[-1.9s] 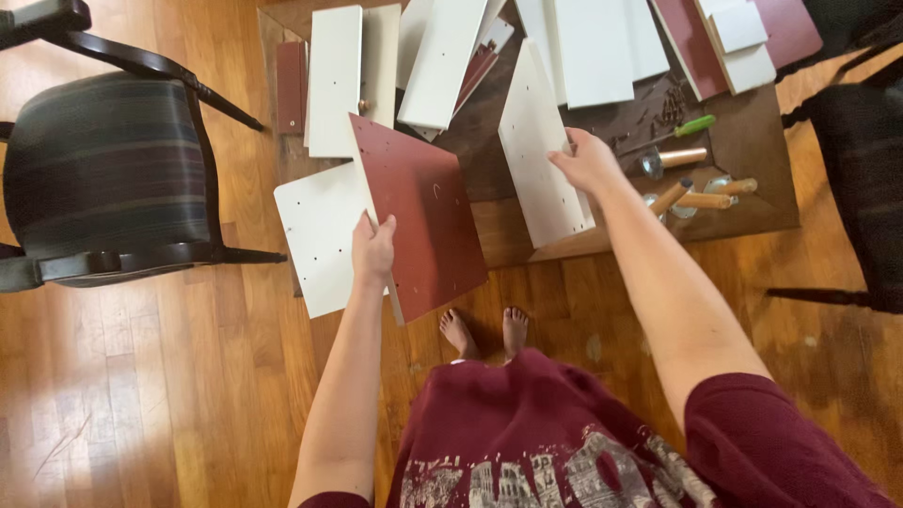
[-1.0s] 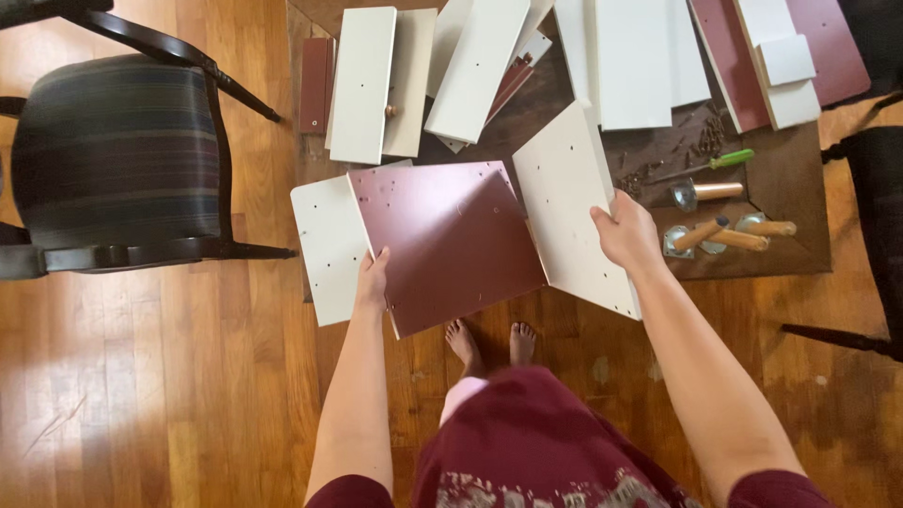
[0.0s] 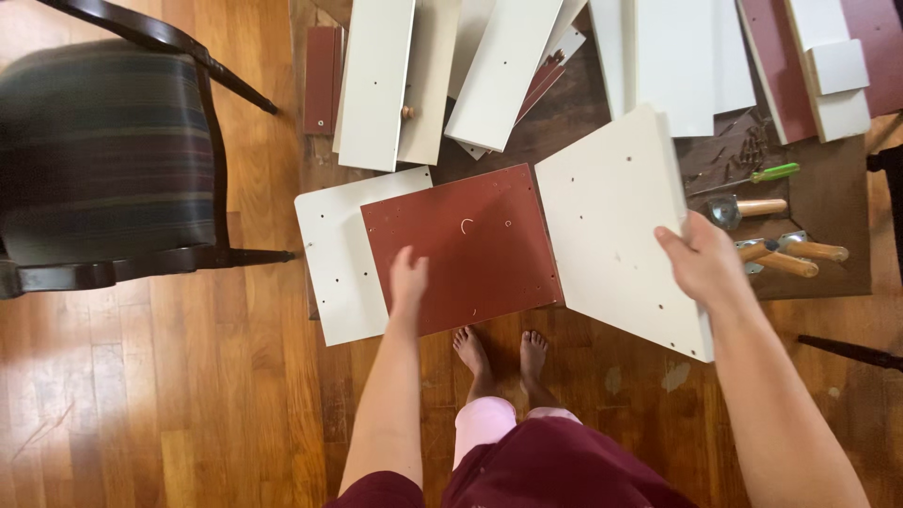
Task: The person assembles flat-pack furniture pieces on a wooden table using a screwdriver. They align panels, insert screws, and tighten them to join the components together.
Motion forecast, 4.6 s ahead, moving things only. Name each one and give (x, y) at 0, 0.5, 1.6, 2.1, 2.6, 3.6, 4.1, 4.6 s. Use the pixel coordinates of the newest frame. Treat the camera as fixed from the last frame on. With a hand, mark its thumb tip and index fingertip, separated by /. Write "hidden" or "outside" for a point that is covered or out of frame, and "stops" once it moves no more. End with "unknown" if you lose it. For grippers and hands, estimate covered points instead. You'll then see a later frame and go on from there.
cream square panel with drilled holes: (622, 229) (641, 244) (633, 189) (623, 183) (652, 254) (635, 254) (569, 205) (615, 180)
left hand: (425, 255)/(410, 243) (511, 233)/(503, 224) (634, 227)/(614, 184) (626, 214)/(619, 166) (634, 231)/(679, 221) (591, 255)/(591, 239) (565, 219)/(546, 215) (626, 198)/(608, 195)
right hand: (661, 233)/(665, 227) (780, 257)/(760, 242) (635, 330)/(639, 263) (660, 291)/(642, 264) (728, 275)/(735, 226) (689, 228)/(683, 204) (622, 284)/(621, 244) (605, 285)/(621, 241)

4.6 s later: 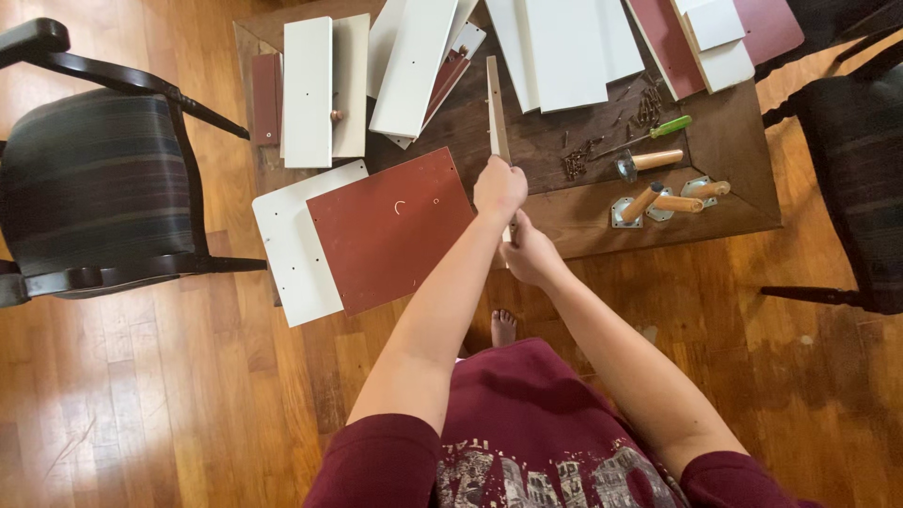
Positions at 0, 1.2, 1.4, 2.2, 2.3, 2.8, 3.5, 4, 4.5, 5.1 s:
red-brown panel with a C-shaped mark: (394, 227) (394, 227) (379, 221) (381, 233) (376, 235) (360, 236) (318, 234) (357, 211) stops
cream square panel with drilled holes: (499, 152) (498, 158) (505, 157) (520, 169) (520, 168) (523, 159) (526, 197) (507, 189) (494, 203) (518, 161)
left hand: (513, 167)/(503, 168) (421, 270)/(421, 273) (409, 288)/(403, 313) (396, 278)/(402, 273) (393, 282)/(398, 276) (367, 278)/(372, 274) (309, 287)/(311, 286) (349, 269)/(356, 260) (361, 264)/(365, 258) (354, 269)/(360, 257)
right hand: (504, 242)/(515, 204) (512, 240)/(525, 204) (524, 240)/(532, 206) (534, 241)/(546, 212) (532, 239)/(546, 213) (532, 188)/(539, 161) (545, 185)/(525, 200) (506, 173)/(479, 137) (504, 209)/(490, 165) (539, 203)/(545, 180)

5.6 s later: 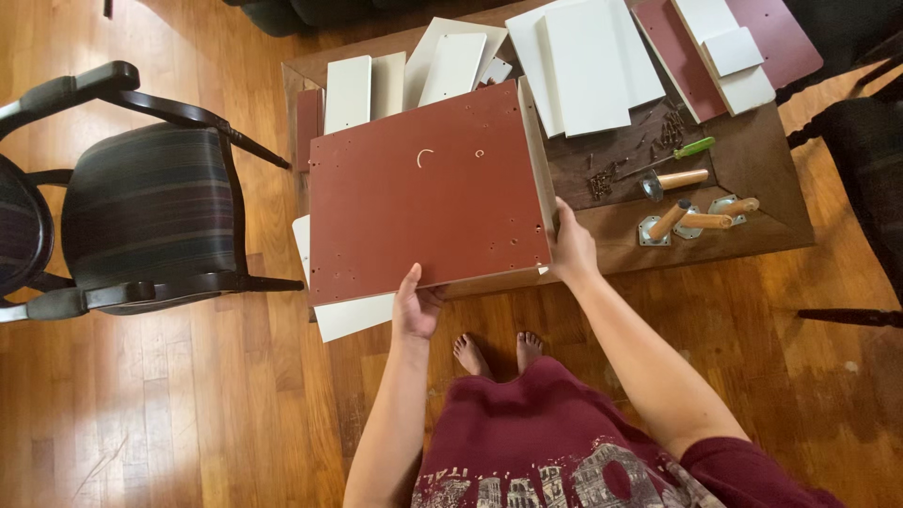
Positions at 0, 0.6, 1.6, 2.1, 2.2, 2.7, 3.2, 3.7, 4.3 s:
left hand: (418, 265)/(424, 260) (437, 270)/(436, 256) (432, 270)/(434, 260) (435, 270)/(431, 259) (436, 270)/(434, 260) (439, 268)/(437, 256) (437, 266)/(437, 253) (474, 321)/(467, 310) (397, 310)/(387, 318)
right hand: (544, 234)/(556, 196) (537, 262)/(550, 213) (546, 245)/(541, 220) (526, 182)/(537, 178) (522, 187)/(544, 167) (497, 272)/(515, 197) (545, 256)/(512, 219) (542, 259)/(512, 223) (545, 270)/(517, 229)

